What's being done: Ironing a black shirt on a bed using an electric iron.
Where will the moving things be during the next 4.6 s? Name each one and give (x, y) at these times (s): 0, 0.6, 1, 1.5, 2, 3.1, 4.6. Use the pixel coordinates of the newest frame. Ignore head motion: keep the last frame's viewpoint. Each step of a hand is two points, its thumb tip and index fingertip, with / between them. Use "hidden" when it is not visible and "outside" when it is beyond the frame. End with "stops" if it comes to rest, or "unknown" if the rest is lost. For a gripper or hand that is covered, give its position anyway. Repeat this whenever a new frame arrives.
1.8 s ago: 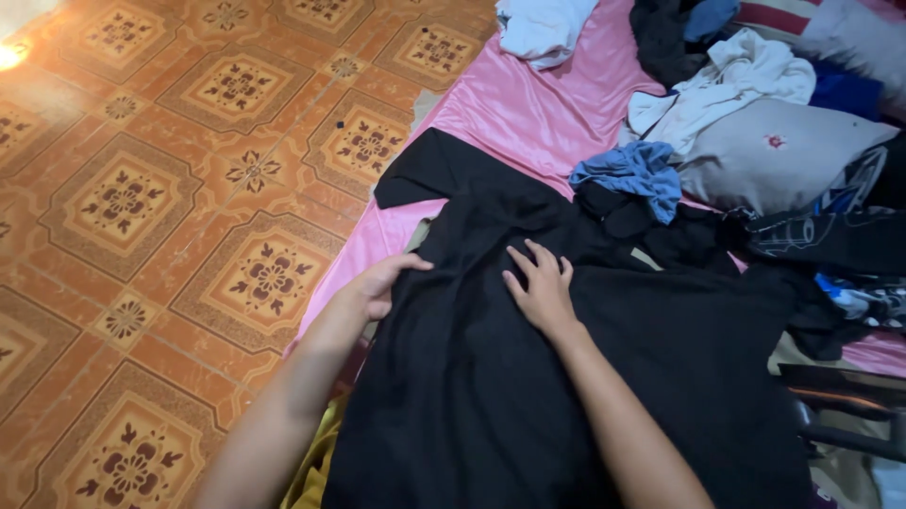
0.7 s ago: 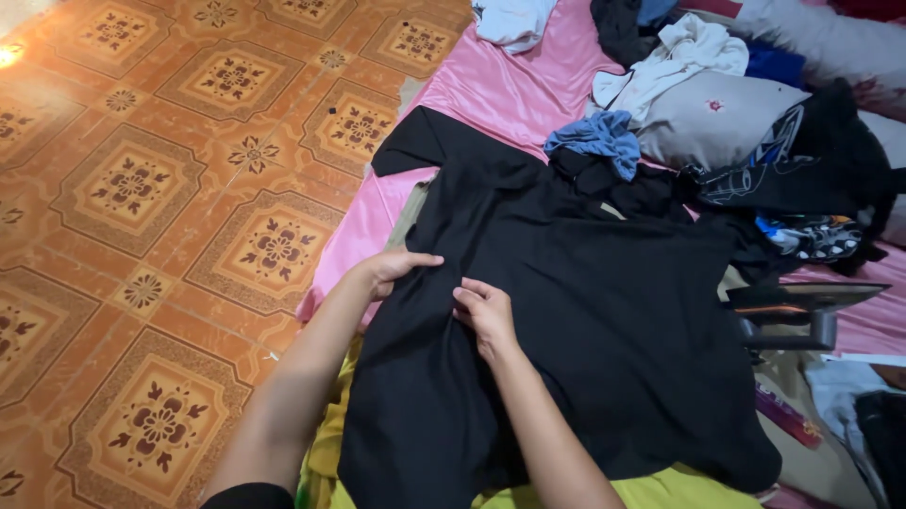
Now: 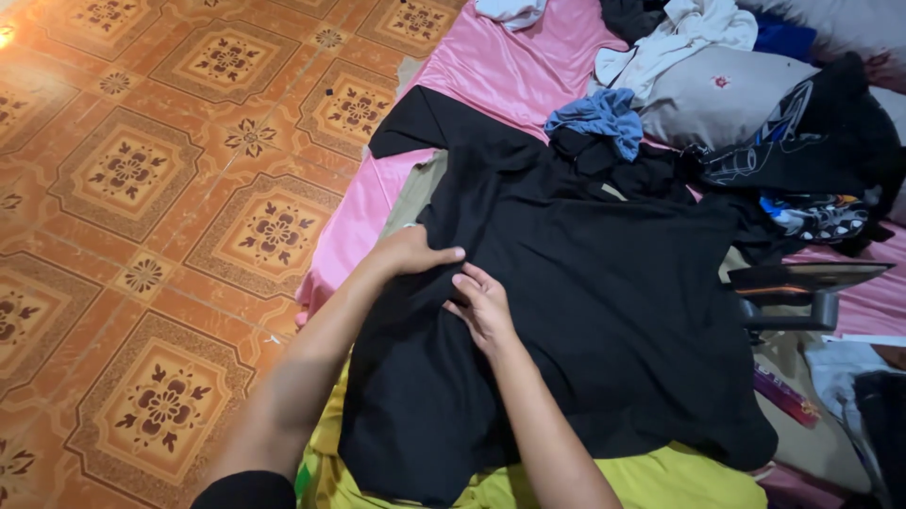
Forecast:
left hand: (459, 257)/(422, 248) (440, 260)/(435, 256) (447, 259)/(450, 254) (436, 241)/(400, 227) (465, 214)/(476, 193) (464, 251)/(462, 251) (423, 368)/(407, 373)
right hand: (457, 278)/(457, 264) (465, 280)/(460, 267) (473, 274)/(466, 269) (478, 266)/(471, 274) (471, 265)/(460, 275) (457, 324)/(447, 336) (452, 340)/(445, 344)

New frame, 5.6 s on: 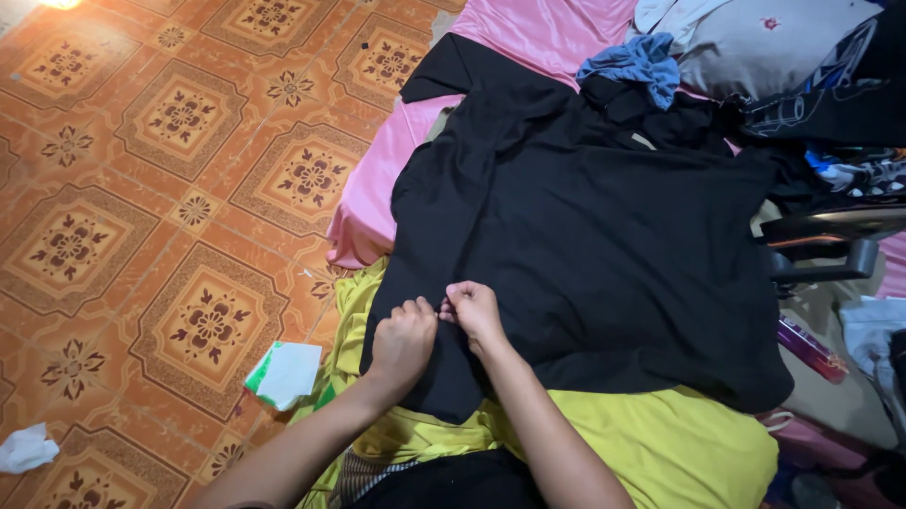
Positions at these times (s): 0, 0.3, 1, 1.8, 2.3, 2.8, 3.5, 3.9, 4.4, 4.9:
left hand: (422, 313)/(416, 311) (417, 259)/(384, 250) (424, 271)/(422, 260) (433, 289)/(434, 271) (435, 274)/(430, 250) (428, 280)/(426, 264) (432, 308)/(431, 280) (430, 304)/(423, 272) (426, 302)/(428, 279) (428, 338)/(397, 237)
right hand: (449, 285)/(445, 293) (450, 285)/(444, 295) (452, 287)/(449, 286) (455, 293)/(452, 291) (441, 288)/(445, 290) (444, 287)/(446, 292) (448, 286)/(447, 286) (435, 306)/(437, 314) (439, 304)/(439, 306) (440, 312)/(442, 313)

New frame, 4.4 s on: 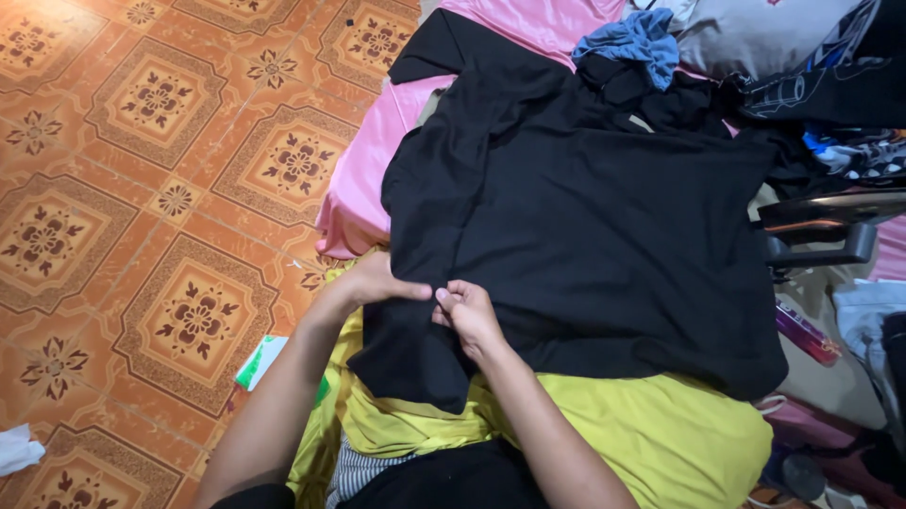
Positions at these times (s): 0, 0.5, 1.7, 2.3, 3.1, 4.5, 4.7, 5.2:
left hand: (425, 287)/(426, 263) (428, 324)/(394, 221) (452, 288)/(449, 240) stops
right hand: (437, 289)/(438, 290) (439, 297)/(441, 297) (488, 127)/(492, 140) (483, 134)/(494, 143) (498, 119)/(505, 125) (490, 114)/(507, 111) (497, 113)/(504, 112) (498, 94)/(502, 99)

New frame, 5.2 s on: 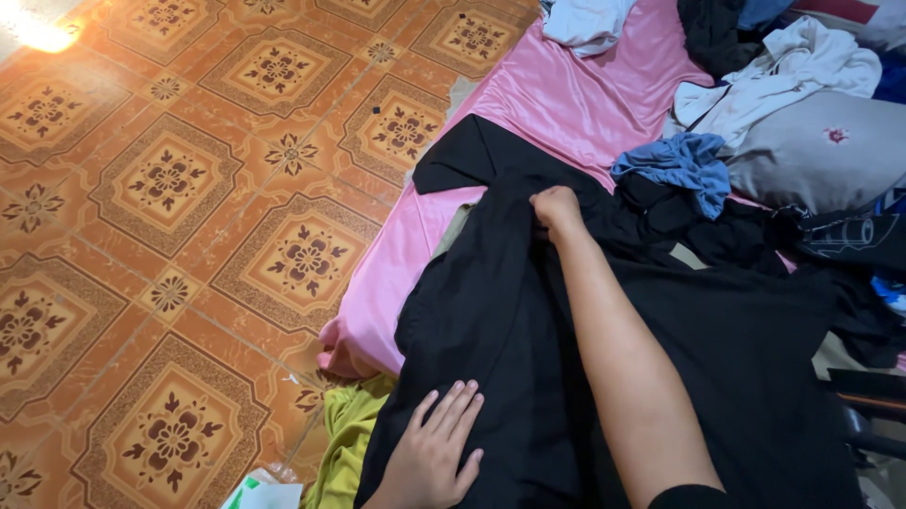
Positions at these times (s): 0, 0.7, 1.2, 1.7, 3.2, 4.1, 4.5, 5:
left hand: (476, 456)/(476, 397) (478, 456)/(475, 396) (479, 456)/(475, 397) (479, 458)/(474, 397) (492, 438)/(484, 387) (512, 204)/(503, 213) (524, 204)/(514, 208) (520, 211)/(515, 213)
right hand: (531, 196)/(534, 201) (519, 219)/(538, 229) (532, 220)/(531, 228) (515, 224)/(537, 225) (519, 209)/(534, 213) (523, 215)/(528, 210) (525, 208)/(530, 211) (532, 206)/(527, 208)

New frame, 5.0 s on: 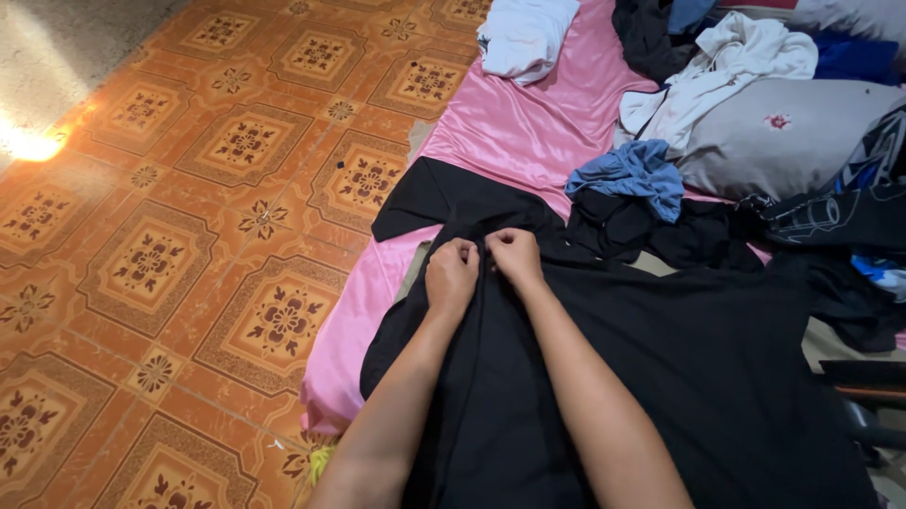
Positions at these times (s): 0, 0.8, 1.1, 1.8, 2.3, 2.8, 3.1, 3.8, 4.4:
black shirt: (587, 373) (594, 383) (598, 398) (601, 418) (600, 415) (592, 405) (592, 398) (588, 389) (588, 383)
left hand: (474, 246)/(470, 249) (478, 283)/(481, 256) (478, 297)/(480, 271) (455, 377)/(459, 345) (456, 388)/(464, 350) (467, 392)/(469, 351) (464, 396)/(466, 351) (464, 359)/(471, 340) (474, 302)/(470, 273)
right hand: (489, 239)/(485, 241) (491, 230)/(495, 232) (495, 246)/(510, 254) (469, 404)/(470, 407) (469, 403)/(477, 412) (467, 307)/(472, 276) (470, 273)/(472, 237) (498, 259)/(502, 261) (491, 258)/(503, 265)

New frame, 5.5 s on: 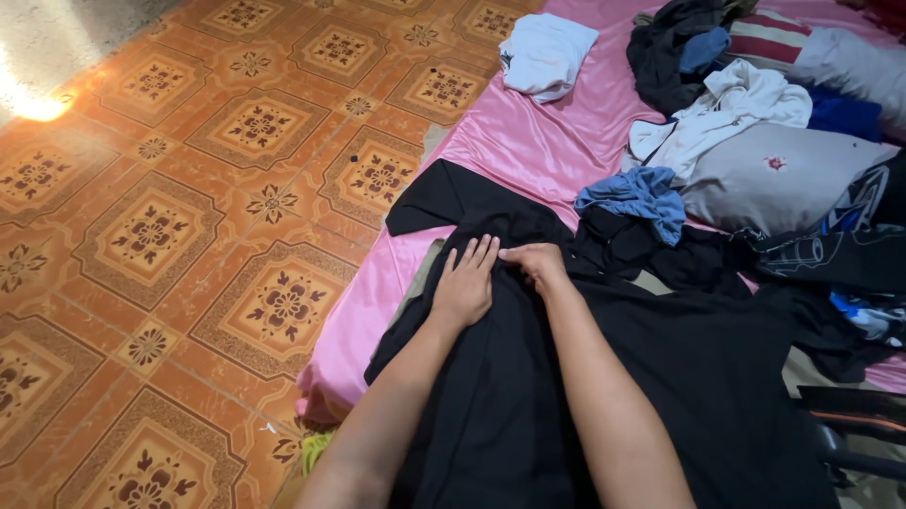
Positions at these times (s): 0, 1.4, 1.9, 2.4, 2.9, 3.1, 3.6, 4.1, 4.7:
black shirt: (580, 385) (581, 387) (577, 386) (587, 410) (586, 417) (587, 425) (595, 417) (597, 413) (563, 405)
left hand: (488, 277)/(494, 240) (488, 277)/(492, 239) (487, 279)/(493, 241) (493, 276)/(499, 241) (425, 454)/(452, 424) outside/(440, 467) outside/(439, 489) (433, 502)/(451, 458) (461, 376)/(469, 334)
right hand: (501, 253)/(510, 256) (497, 253)/(505, 259) (500, 254)/(500, 259) (499, 309)/(501, 291) (454, 467)/(466, 475) outside outside outside outside/(840, 480)

